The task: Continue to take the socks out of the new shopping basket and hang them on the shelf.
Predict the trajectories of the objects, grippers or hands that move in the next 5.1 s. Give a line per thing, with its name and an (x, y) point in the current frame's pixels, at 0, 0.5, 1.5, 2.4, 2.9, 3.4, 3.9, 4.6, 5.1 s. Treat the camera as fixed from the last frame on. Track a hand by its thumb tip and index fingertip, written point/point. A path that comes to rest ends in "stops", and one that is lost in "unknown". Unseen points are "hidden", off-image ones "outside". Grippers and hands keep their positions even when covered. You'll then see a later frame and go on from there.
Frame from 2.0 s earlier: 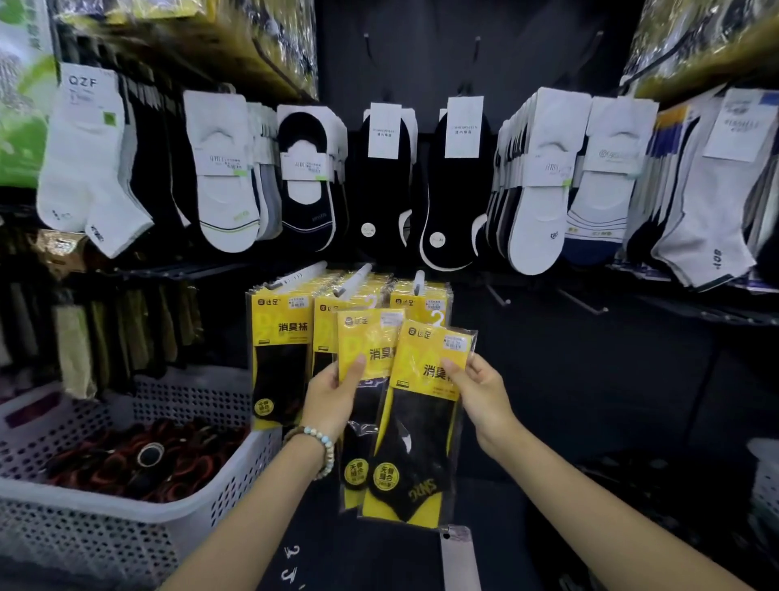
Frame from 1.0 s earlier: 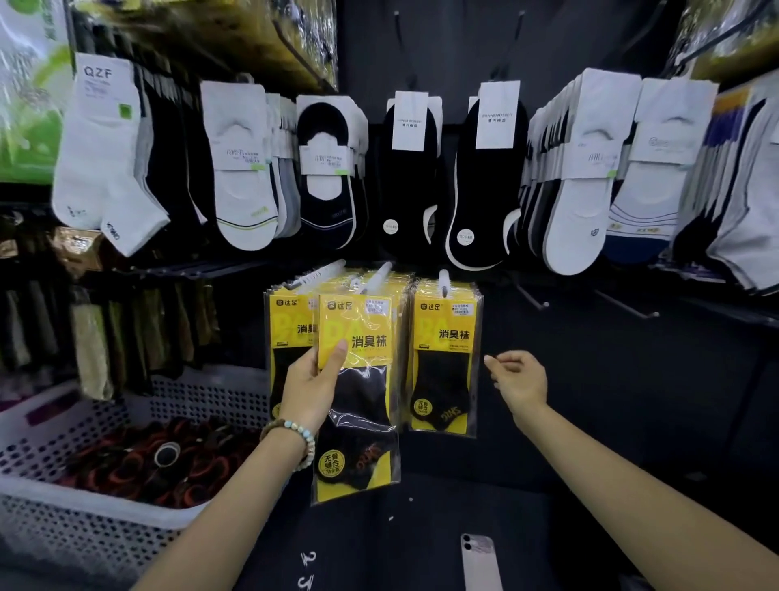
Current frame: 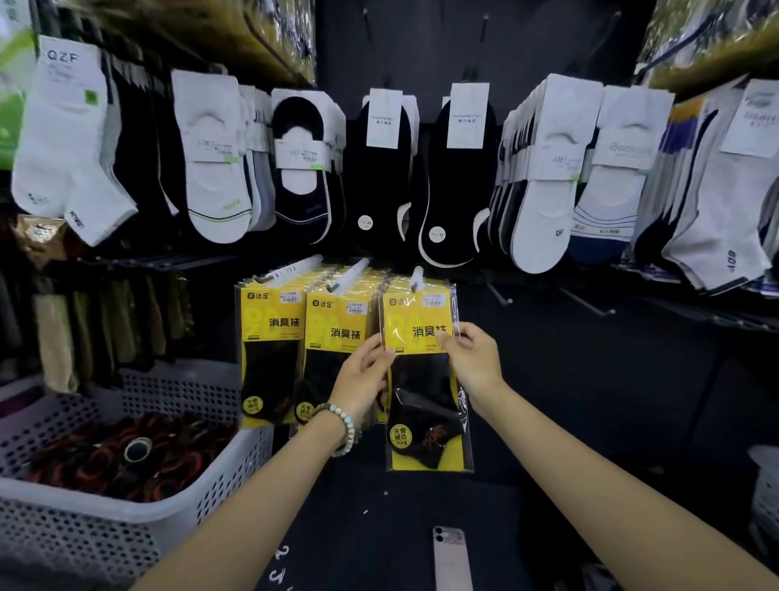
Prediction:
black socks with red logo in yellow pack: (425, 380) (414, 359) (405, 353) (405, 353) (405, 353) (405, 353) hidden hidden hidden
black socks in yellow pack: hidden hidden outside outside (345, 490) (367, 392) (369, 367) stops
black socks with red logo in yellow pack: hidden hidden hidden hidden (329, 440) (291, 424) (311, 447) (389, 458) (423, 381)
white socks in yellow pack: hidden hidden hidden hidden (311, 401) (240, 370) (260, 383) (321, 452) (316, 450)
left hand: (393, 347)/(384, 329) (395, 370)/(377, 352) outside (440, 587)/(445, 590) (325, 420)/(334, 413) (262, 381)/(273, 390) (281, 402)/(292, 410) (302, 415)/(318, 420) (289, 410)/(305, 411)
right hand: (440, 330)/(437, 337) (440, 366)/(444, 367) outside (488, 547)/(472, 542) (411, 419)/(407, 430) (440, 332)/(434, 331) (447, 376)/(455, 380) (412, 415)/(406, 402) (435, 342)/(430, 330)

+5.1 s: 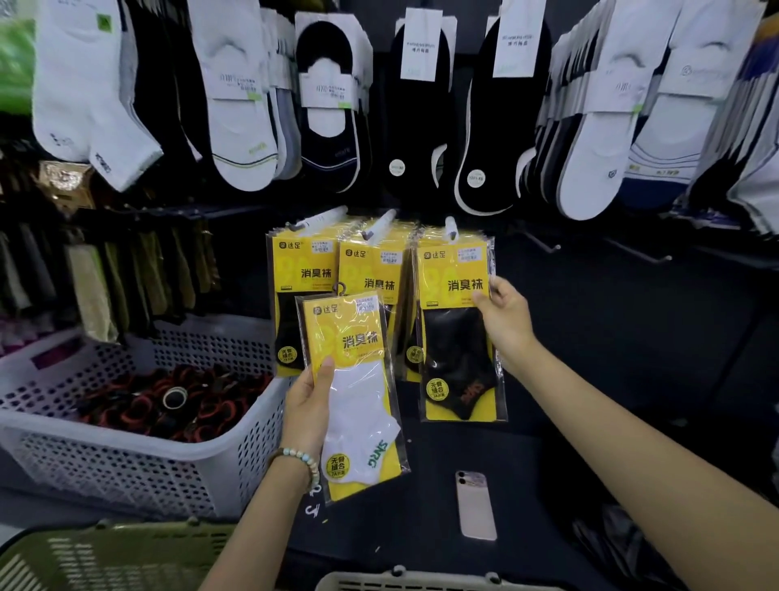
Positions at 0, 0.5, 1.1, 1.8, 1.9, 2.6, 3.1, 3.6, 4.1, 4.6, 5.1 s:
black socks with red logo in yellow pack: (459, 331) (444, 316) (444, 316) hidden hidden hidden hidden hidden hidden hidden hidden
white socks in yellow pack: (354, 396) (354, 397) (448, 374) (449, 320) (450, 314) (444, 310) stops
left hand: (330, 357)/(344, 358) (328, 355)/(339, 354) (425, 337)/(425, 330) (435, 308)/(413, 286) (437, 302)/(413, 283) (440, 370)/(422, 351) outside outside outside/(476, 587) outside outside
right hand: (473, 291)/(467, 279) (472, 341)/(481, 344) (471, 329)/(467, 320) (465, 282)/(461, 281) (464, 278)/(460, 277) (509, 366)/(511, 355) outside outside (637, 555)/(626, 536) (541, 576)/(530, 556) outside

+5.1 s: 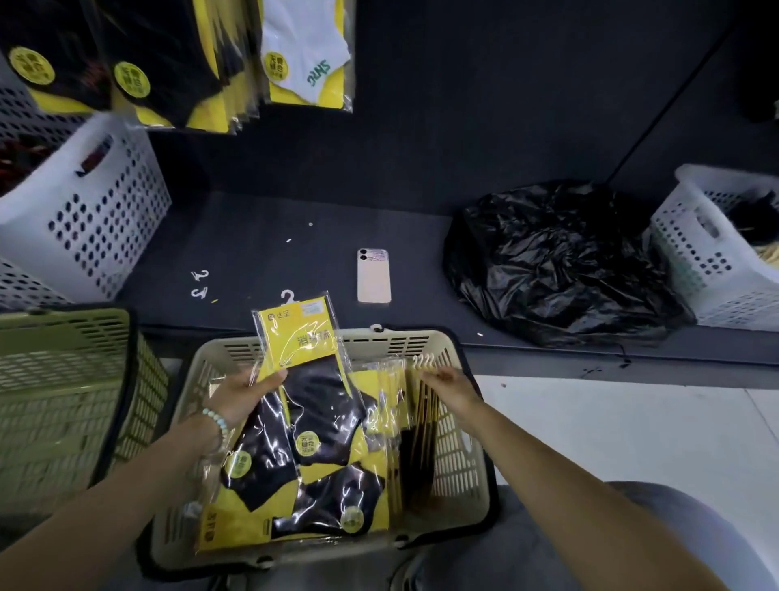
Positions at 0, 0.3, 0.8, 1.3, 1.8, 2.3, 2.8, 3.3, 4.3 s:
black socks with red logo in yellow pack: (312, 388) (312, 392) (303, 337) hidden hidden hidden hidden hidden hidden
black socks in yellow pack: (258, 457) (257, 461) (263, 406) hidden hidden hidden hidden hidden hidden
black socks in yellow pack: hidden hidden (446, 347) (309, 342) (313, 352) (289, 233) (261, 151) (304, 17) outside
left hand: (286, 370)/(268, 368) (286, 369)/(264, 365) (284, 312)/(274, 332) (291, 287)/(304, 275) (315, 363)/(295, 294) (282, 190)/(271, 164) (169, 8)/(170, 30) outside outside
right hand: (416, 370)/(433, 368) (411, 374)/(431, 371) (465, 292)/(478, 301) (357, 207)/(354, 218) (315, 348)/(341, 294) (302, 156)/(366, 139) (277, 30)/(285, 19) outside outside

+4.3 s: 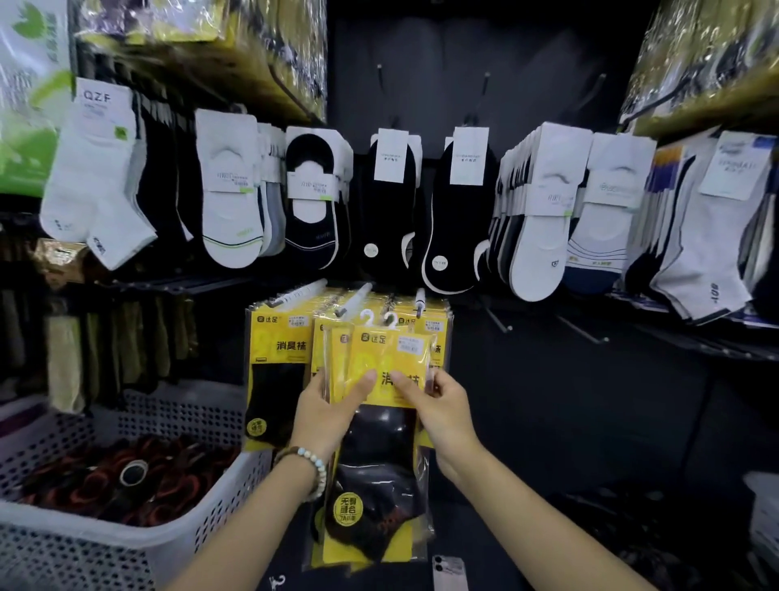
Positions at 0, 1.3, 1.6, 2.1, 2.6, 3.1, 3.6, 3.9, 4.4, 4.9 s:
black socks with red logo in yellow pack: hidden hidden hidden hidden hidden hidden hidden (340, 444) (329, 421) (361, 443)
black socks with red logo in yellow pack: (379, 441) (411, 349) (411, 349) (411, 349) hidden hidden hidden hidden hidden hidden
black socks in yellow pack: hidden (330, 422) (367, 443) (413, 445) (420, 394) (416, 382) (416, 382) (416, 382) hidden hidden
black socks in yellow pack: hidden hidden hidden (345, 439) (317, 396) (331, 422) (405, 460) (444, 436) (407, 385) (410, 363)
left hand: (375, 373)/(358, 360) (327, 349)/(323, 365) (365, 363)/(359, 364) (337, 352)/(341, 362) (309, 336)/(305, 365) (326, 352)/(322, 384) (365, 356)/(354, 351) (320, 342)/(312, 334) (308, 327)/(292, 314) (346, 340)/(339, 333)
right hand: (389, 373)/(399, 382) (446, 368)/(451, 376) (388, 375)/(397, 372) (440, 380)/(430, 379) (436, 345)/(430, 343) (434, 373)/(434, 377) (422, 383)/(424, 374) (460, 370)/(451, 360) (432, 346)/(430, 348) (414, 369)/(413, 372)

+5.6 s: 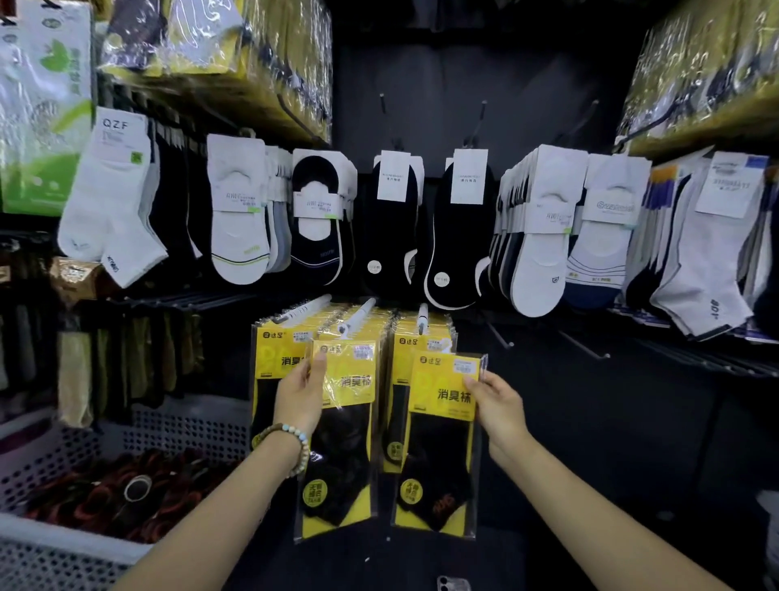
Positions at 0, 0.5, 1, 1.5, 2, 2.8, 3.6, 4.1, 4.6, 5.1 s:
black socks with red logo in yellow pack: (439, 444) (418, 406) (436, 371) hidden hidden hidden hidden hidden hidden hidden
black socks in yellow pack: (341, 436) (335, 428) (382, 454) (425, 429) (417, 409) (421, 380) stops
black socks in yellow pack: hidden hidden hidden hidden hidden outside outside outside outside (524, 516)
left hand: (323, 350)/(329, 362) (319, 348)/(324, 352) (375, 365)/(378, 381) (399, 366)/(393, 355) (392, 377)/(382, 363) outside outside outside (448, 537)/(443, 512) (417, 435)/(420, 433)
right hand: (465, 378)/(461, 370) (438, 355)/(442, 359) (429, 381)/(423, 382) (445, 369)/(444, 366) (442, 385)/(444, 386) outside outside outside (503, 547)/(506, 533) (549, 459)/(539, 452)

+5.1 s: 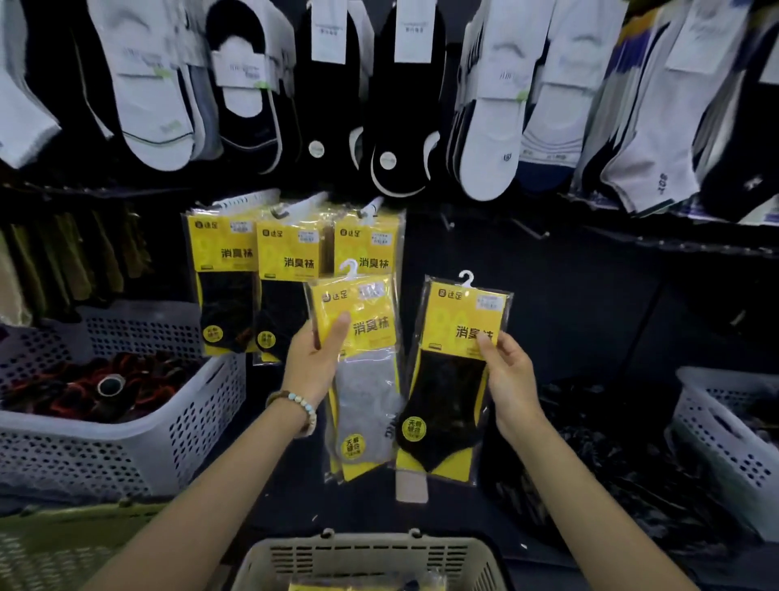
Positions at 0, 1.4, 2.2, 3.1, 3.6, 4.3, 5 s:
black socks in yellow pack: (450, 380) (448, 259) (448, 259) hidden hidden hidden hidden
grey socks with logo in yellow pack: (362, 375) (389, 355) (457, 310) (461, 253) (461, 253) hidden hidden
grey socks in yellow pack: hidden (350, 286) (348, 321) (409, 340) (460, 332) (439, 304) (439, 291)
left hand: (348, 312)/(353, 311) (391, 279)/(380, 278) (327, 238)/(333, 275) (402, 263)/(409, 278) (428, 268)/(426, 262) (412, 290)/(405, 280) outside/(296, 587)
right hand: (479, 332)/(470, 327) (411, 284)/(421, 280) (477, 253)/(477, 250) (447, 265)/(442, 268) (486, 267)/(484, 267) (468, 286)/(475, 288) outside

